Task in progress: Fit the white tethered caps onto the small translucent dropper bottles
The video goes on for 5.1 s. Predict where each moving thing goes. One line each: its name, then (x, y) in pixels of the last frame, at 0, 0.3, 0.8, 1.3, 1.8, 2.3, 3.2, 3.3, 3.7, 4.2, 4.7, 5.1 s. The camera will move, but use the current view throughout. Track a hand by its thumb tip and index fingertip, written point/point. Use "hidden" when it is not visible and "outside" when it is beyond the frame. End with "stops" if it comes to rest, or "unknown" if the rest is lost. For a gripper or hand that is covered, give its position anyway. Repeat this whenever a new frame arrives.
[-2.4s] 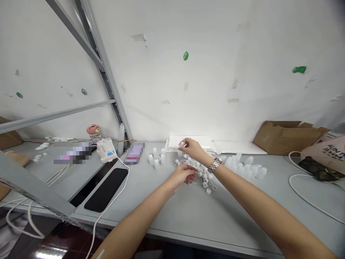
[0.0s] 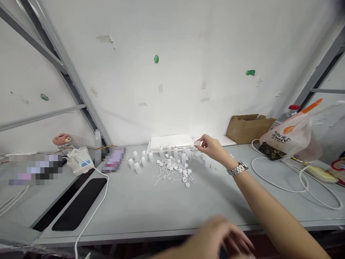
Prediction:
small translucent dropper bottle: (198, 145) (190, 147) (184, 161) (181, 163) (178, 164) (178, 163) (178, 164) stops
small white bottle cap: hidden hidden (169, 164) (160, 163) (171, 161) (173, 162) stops
left hand: (236, 238)/(234, 221) (171, 162)/(171, 162) (169, 170)/(172, 172) (168, 161)/(168, 159) (170, 162)/(173, 157) (173, 163)/(177, 159) (177, 168)/(177, 161) (178, 168)/(177, 160) (180, 170)/(179, 161) (181, 173)/(179, 161) (180, 170)/(179, 160) (175, 163)/(176, 161)
right hand: (196, 147)/(198, 145) (192, 146)/(192, 149) (185, 159)/(182, 160) (181, 165)/(179, 166) (179, 167)/(177, 168) (179, 166)/(177, 168) (180, 169)/(175, 162) (180, 169)/(175, 161) (180, 168)/(176, 161) (179, 169)/(175, 165) (180, 169)/(176, 165) (179, 168)/(179, 165)

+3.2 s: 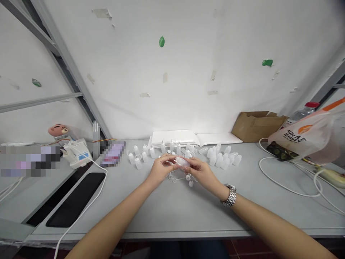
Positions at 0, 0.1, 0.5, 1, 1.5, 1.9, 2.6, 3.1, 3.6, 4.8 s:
left hand: (181, 165)/(181, 158) (182, 166)/(181, 157) (184, 168)/(183, 158) (186, 171)/(184, 158) (184, 168)/(183, 157) (180, 161)/(180, 158) (186, 170)/(183, 157) (186, 169)/(184, 160) (183, 166)/(179, 153) (177, 157)/(181, 158)
right hand: (184, 167)/(178, 158) (184, 166)/(179, 158) (184, 166)/(179, 158) (183, 167)/(179, 162) (184, 167)/(180, 162) (183, 166)/(183, 163) (184, 167)/(183, 164) (184, 168)/(182, 164) (187, 162)/(186, 159) (185, 167)/(182, 162)

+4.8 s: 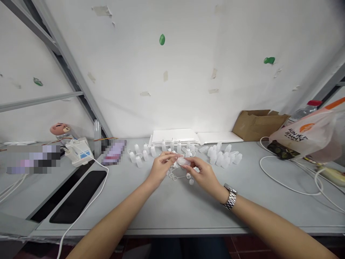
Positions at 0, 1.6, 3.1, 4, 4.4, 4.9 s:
small translucent dropper bottle: (183, 162) (184, 160) (194, 150) (187, 154) (185, 158) (184, 161)
left hand: (177, 155)/(182, 156) (160, 149)/(158, 141) (175, 162)/(176, 161) (178, 161)/(179, 160) (177, 156)/(178, 154) (176, 160)/(178, 159)
right hand: (185, 165)/(183, 161) (186, 163)/(185, 160) (194, 153)/(193, 150) (189, 157)/(188, 156) (187, 161)/(186, 157) (187, 164)/(184, 159)

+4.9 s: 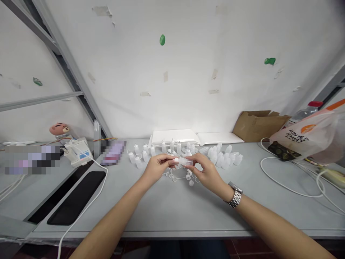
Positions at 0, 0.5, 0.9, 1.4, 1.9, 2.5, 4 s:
left hand: (176, 161)/(178, 160) (175, 160)/(179, 157) (175, 162)/(177, 160) (176, 158)/(177, 168) (175, 166)/(177, 170) (177, 167)/(181, 164) (174, 158)/(170, 144)
right hand: (187, 165)/(184, 160) (187, 161)/(184, 163) (187, 162)/(186, 168) (187, 162)/(184, 161) (185, 160)/(191, 173) (189, 158)/(193, 171) (194, 157)/(191, 154)

